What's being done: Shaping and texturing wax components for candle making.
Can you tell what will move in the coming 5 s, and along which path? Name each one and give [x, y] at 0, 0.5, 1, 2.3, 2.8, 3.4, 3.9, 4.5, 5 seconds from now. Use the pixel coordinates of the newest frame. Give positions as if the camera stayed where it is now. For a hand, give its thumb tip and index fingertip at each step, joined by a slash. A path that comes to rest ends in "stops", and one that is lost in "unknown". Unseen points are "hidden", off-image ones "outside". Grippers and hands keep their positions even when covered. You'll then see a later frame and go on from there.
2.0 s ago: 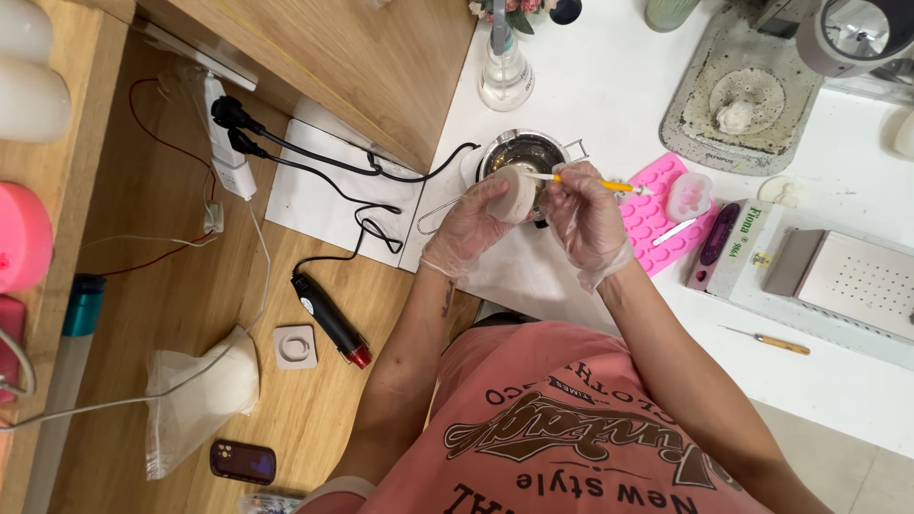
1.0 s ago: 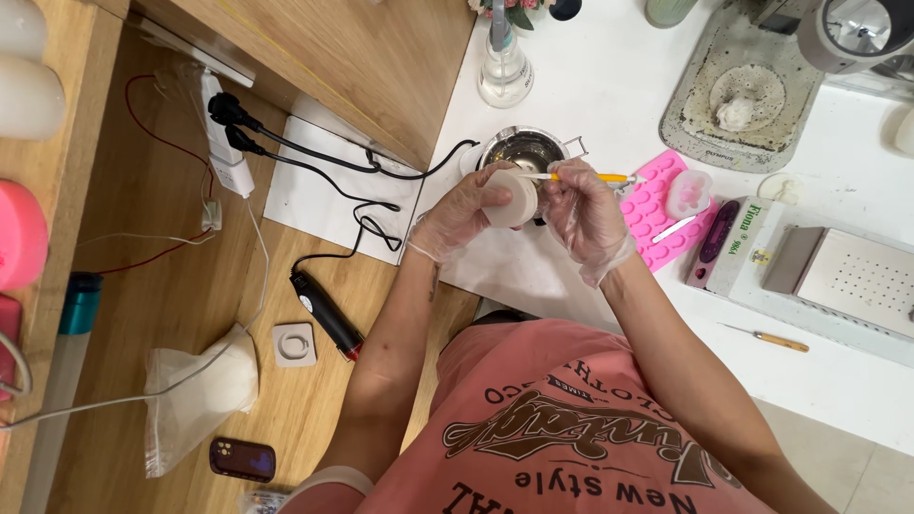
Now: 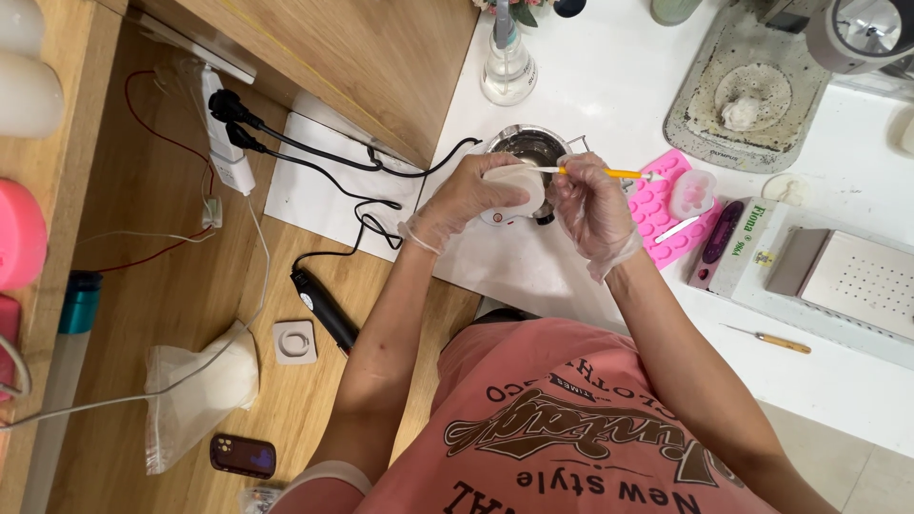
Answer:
yellow-handled silicone sculpting tool: [594, 171] [596, 176] [591, 183] [595, 185] [591, 188] [591, 179] [602, 175] [594, 180] [617, 173]
white silicone petal veiner, top half: [514, 193] [519, 172] [519, 165] [522, 161] [520, 166] [518, 169] [518, 171] [520, 174] [516, 181]
left hand: [526, 199]/[529, 173] [524, 181]/[511, 149] [527, 177]/[510, 156] [531, 166]/[506, 151] [531, 173]/[508, 155] [529, 173]/[504, 161] [528, 178]/[507, 163] [529, 180]/[506, 164] [530, 181]/[519, 166]
right hand: [574, 166]/[570, 166] [561, 168]/[565, 167] [555, 173]/[562, 170] [561, 165]/[567, 172] [557, 168]/[562, 173] [564, 161]/[568, 166] [572, 159]/[577, 164] [560, 166]/[563, 168] [586, 156]/[588, 160]

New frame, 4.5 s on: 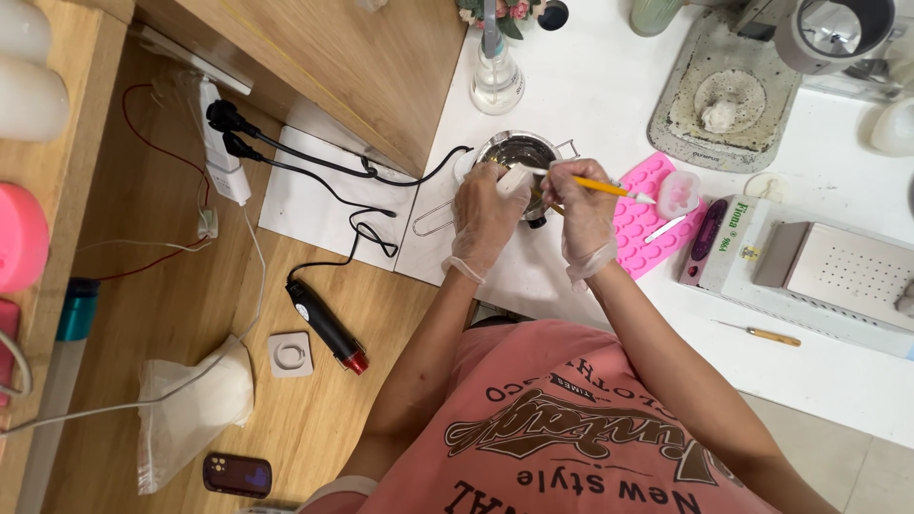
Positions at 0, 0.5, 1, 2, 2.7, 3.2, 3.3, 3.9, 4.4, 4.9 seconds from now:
yellow-handled silicone sculpting tool: [588, 184] [611, 178] [619, 179] [775, 278] hidden hidden hidden hidden [875, 300] [875, 300]
white silicone petal veiner, top half: [516, 180] [513, 187] [479, 184] [684, 204] [728, 221] [863, 178] [867, 180] [857, 185] hidden hidden
white petal veiner base with wax petal: [508, 174] hidden hidden [655, 231] [677, 220] [703, 207] [708, 208] [721, 209] [752, 196] [778, 199]
left hand: [525, 186]/[502, 170] [526, 186]/[515, 172] [470, 171]/[484, 170] [653, 181]/[695, 183] [666, 197]/[705, 169] [663, 187]/[720, 151] [667, 186]/[725, 154] [675, 186]/[740, 146] [688, 181]/[760, 142] [707, 185]/[775, 151]
right hand: [555, 172]/[558, 174] [580, 162]/[581, 166] [592, 178]/[585, 168] [760, 289]/[772, 323] [679, 270]/[742, 170] outside/[903, 143] outside/[901, 143] outside/[852, 170] [735, 218]/[702, 201] [656, 241]/[656, 223]

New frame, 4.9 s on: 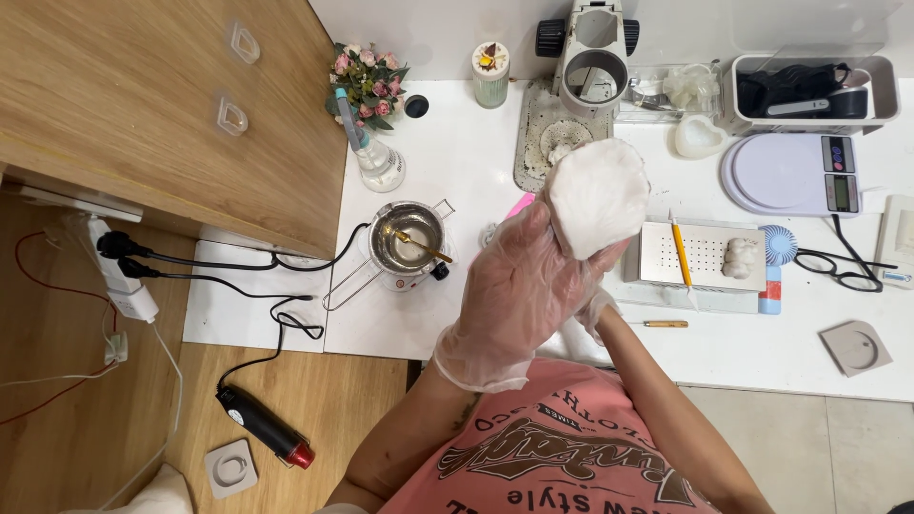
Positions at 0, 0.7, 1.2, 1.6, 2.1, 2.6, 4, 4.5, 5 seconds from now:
yellow-handled silicone sculpting tool: [681, 254] [681, 254] [688, 243] [700, 237] [856, 186] [828, 187] [844, 174] [545, 242] [538, 246]
white silicone petal veiner, top half: hidden hidden hidden hidden hidden hidden hidden [530, 262] [543, 246]
white petal veiner base with wax petal: [597, 197] [607, 204] [568, 194] [597, 207] [613, 220] [621, 219] [584, 204] [488, 203] [466, 210]
left hand: [535, 202]/[589, 161] [541, 205]/[615, 167] [511, 196]/[572, 161] [524, 198]/[600, 165] [550, 196]/[607, 183] [553, 200]/[605, 184] [515, 185]/[572, 172] [424, 204]/[478, 175] [401, 216]/[454, 184]
right hand: [570, 250]/[568, 234] [575, 244]/[582, 231] [661, 246]/[673, 240] [690, 248]/[690, 250] [834, 173]/[780, 192] [754, 185]/[736, 191] [866, 150]/[801, 193] [536, 247]/[552, 231] [535, 266]/[563, 233]

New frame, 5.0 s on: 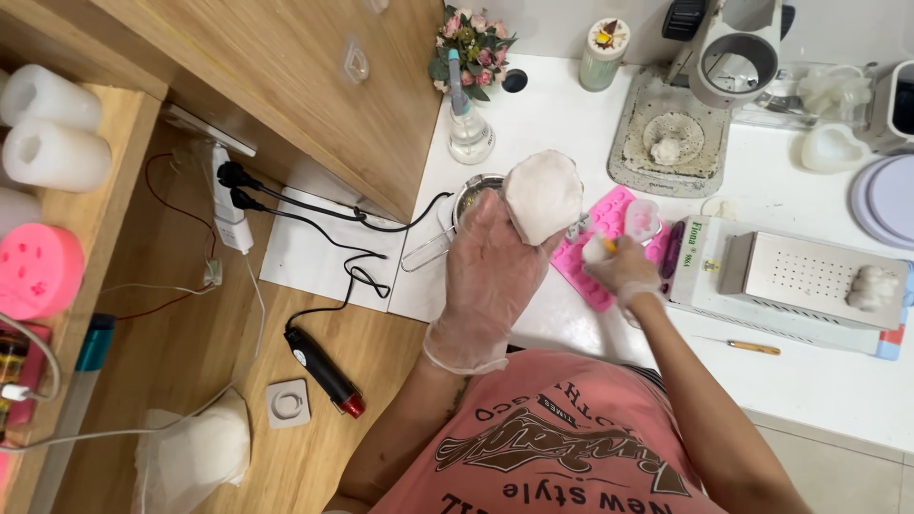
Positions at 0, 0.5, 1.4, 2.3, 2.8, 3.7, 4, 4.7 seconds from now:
yellow-handled silicone sculpting tool: [608, 244] [653, 242] [667, 223] [652, 236] [653, 236] [649, 220] [654, 213] [614, 243]
white silicone petal veiner, top half: [596, 251] [616, 256] [607, 260] [594, 260] [595, 261] [587, 244] [573, 233] [580, 218]
white petal veiner base with wax petal: [543, 196] [581, 249] [598, 233] [589, 234] [590, 234] [580, 216] [568, 205] [556, 216]
left hand: [477, 190]/[534, 167] [569, 205]/[617, 213] [603, 267]/[604, 235] [589, 265]/[590, 223] [588, 263]/[589, 224] [580, 244]/[587, 216] [571, 233]/[575, 208] [533, 191]/[578, 183]
right hand: [584, 270]/[618, 242] [672, 265]/[597, 205] [616, 250]/[617, 228] [606, 262]/[611, 246] [606, 263]/[608, 244] [601, 240]/[605, 233] [591, 225]/[606, 200] [558, 265]/[596, 160]

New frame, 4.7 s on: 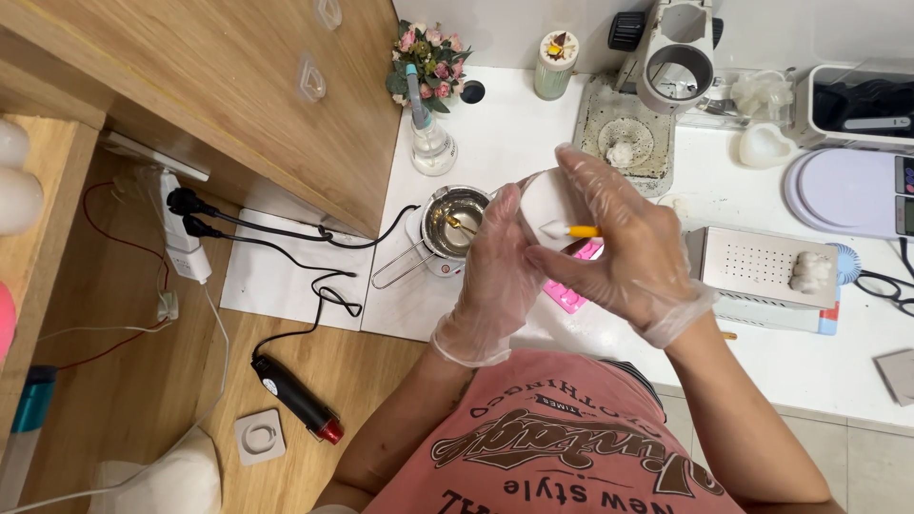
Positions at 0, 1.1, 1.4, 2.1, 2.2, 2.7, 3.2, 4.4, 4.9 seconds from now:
yellow-handled silicone sculpting tool: [588, 231] [686, 194] [692, 195] [657, 250] [640, 251] [673, 211] [663, 209] [634, 238] [723, 200]
white silicone petal veiner, top half: [554, 208] [676, 148] [681, 151] [589, 211] [585, 212] [580, 217] [584, 224] [580, 210] [721, 148]
white petal veiner base with wax petal: [530, 210] [575, 195] [581, 192] [551, 199] [545, 203] [541, 202] [547, 206] [550, 214] [574, 204]
left hand: [506, 186]/[549, 176] [488, 175]/[568, 141] [496, 173]/[576, 136] [580, 222]/[603, 167] [582, 219]/[595, 168] [551, 215]/[578, 187] [559, 224]/[584, 193] [529, 195]/[579, 175] [503, 183]/[573, 170]
right hand: [535, 258]/[565, 151] [760, 143]/[655, 130] [770, 146]/[662, 132] [571, 275]/[614, 143] [572, 273]/[605, 143] [627, 205]/[624, 198] [606, 219]/[610, 220] [554, 270]/[597, 152] [822, 151]/[703, 146]

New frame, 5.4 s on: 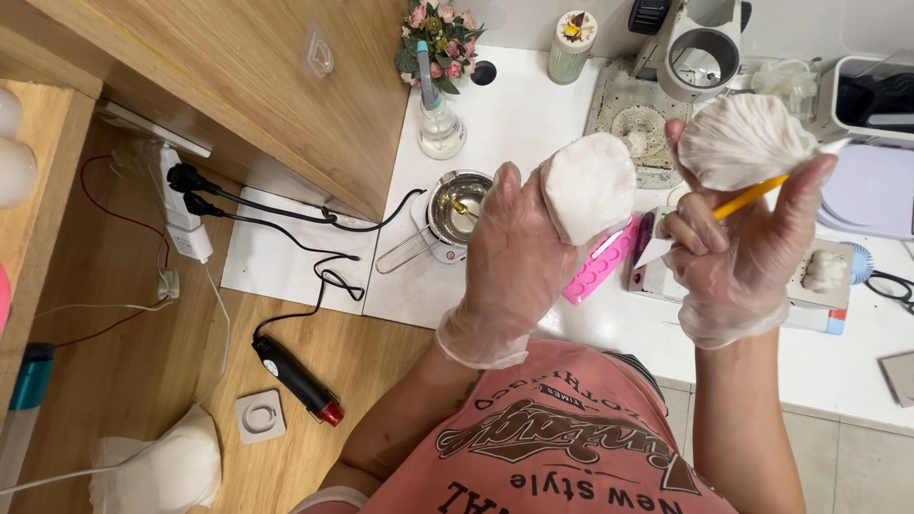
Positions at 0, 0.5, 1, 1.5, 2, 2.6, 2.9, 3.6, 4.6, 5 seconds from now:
yellow-handled silicone sculpting tool: [741, 201] [791, 205] [715, 224] [664, 227] [643, 243] [632, 242] [639, 243] [644, 250] [758, 257] [863, 248]
white silicone petal veiner, top half: [743, 143] [712, 159] [637, 183] [588, 201] [580, 200] [583, 212] [589, 209] [589, 214] [699, 198] [873, 176]
white petal veiner base with wax petal: [590, 187] [589, 189] [581, 195] [551, 187] [544, 187] [570, 179] [580, 177] [580, 181] [662, 214] [712, 200]
left hand: [497, 167]/[582, 150] [494, 167]/[590, 156] [516, 173]/[593, 160] [580, 205]/[599, 163] [554, 191]/[578, 167] [559, 204]/[594, 167] [585, 219]/[587, 186] [583, 224]/[588, 198] [622, 193]/[657, 171] [655, 170]/[716, 161]
right hand: [846, 159]/[714, 140] [727, 222]/[736, 106] [627, 253]/[684, 127] [585, 256]/[634, 129] [589, 234]/[602, 253] [585, 237]/[578, 216] [588, 236]/[584, 213] [592, 243]/[584, 217] [701, 247]/[722, 185] outside/[852, 169]

